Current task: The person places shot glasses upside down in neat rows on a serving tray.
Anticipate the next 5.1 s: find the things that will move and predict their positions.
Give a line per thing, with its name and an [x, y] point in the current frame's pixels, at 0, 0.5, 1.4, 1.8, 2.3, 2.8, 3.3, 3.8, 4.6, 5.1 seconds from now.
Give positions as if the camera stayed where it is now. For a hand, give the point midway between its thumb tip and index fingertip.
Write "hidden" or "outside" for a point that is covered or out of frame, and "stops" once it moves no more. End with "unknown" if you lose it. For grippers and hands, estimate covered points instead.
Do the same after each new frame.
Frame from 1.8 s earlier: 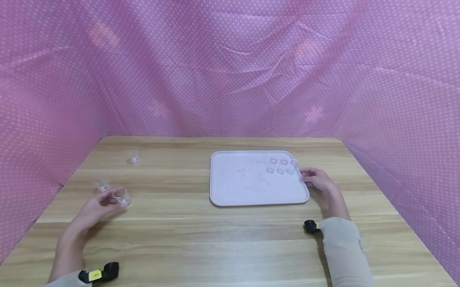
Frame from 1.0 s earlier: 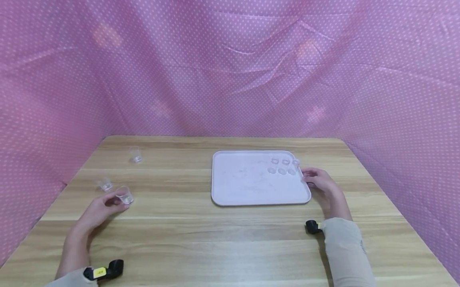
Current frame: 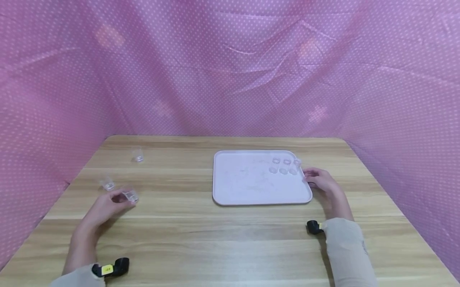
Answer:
clear shot glass: [132, 197] [143, 188] [185, 166] [205, 161] [226, 155] [243, 157] [255, 157] [254, 158] [255, 162] [258, 165]
left hand: [132, 195] [143, 187] [183, 167] [205, 164] [225, 160] [240, 163] [252, 162] [250, 162] [251, 156] [258, 159]

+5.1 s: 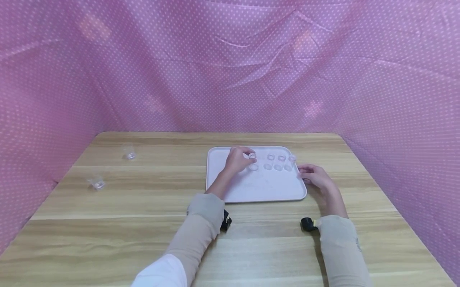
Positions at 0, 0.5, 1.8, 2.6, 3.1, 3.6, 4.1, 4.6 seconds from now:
left hand: [252, 156] [258, 156] [245, 150] [184, 146] [126, 152] [87, 165] [95, 181] [98, 183]

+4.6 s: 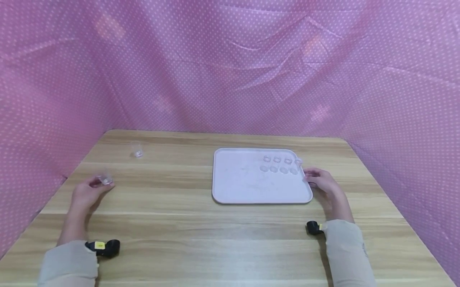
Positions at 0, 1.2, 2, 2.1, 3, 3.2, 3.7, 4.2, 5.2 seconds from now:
clear shot glass: [104, 178] [115, 171] [145, 159] [151, 158] [195, 149] [203, 148] [225, 147] [240, 150] [244, 155]
left hand: [107, 180] [118, 173] [147, 161] [152, 160] [193, 154] [201, 153] [223, 154] [237, 156] [239, 158]

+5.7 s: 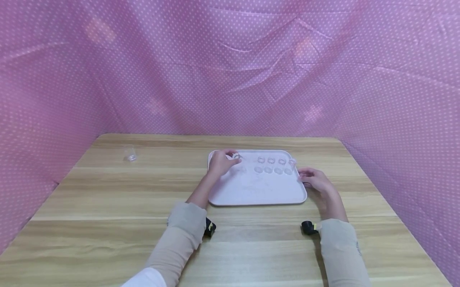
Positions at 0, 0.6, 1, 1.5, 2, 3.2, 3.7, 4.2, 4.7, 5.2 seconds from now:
clear shot glass: [238, 163] [248, 164] stops
left hand: [236, 156] [248, 158] [250, 159] [251, 159] [240, 152] [135, 139] [125, 147] [128, 155] [130, 157] [134, 156]

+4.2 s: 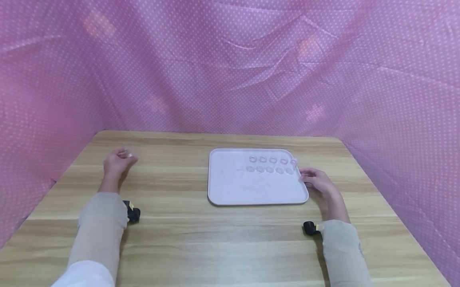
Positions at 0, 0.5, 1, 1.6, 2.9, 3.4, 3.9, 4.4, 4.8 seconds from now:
clear shot glass: [129, 152] [129, 152] [132, 151] [144, 151] [192, 151] [212, 152] [225, 153] [227, 161] [229, 162]
left hand: [127, 153] [129, 155] [133, 154] [145, 156] [192, 156] [209, 160] [220, 160] [222, 158] [228, 157]

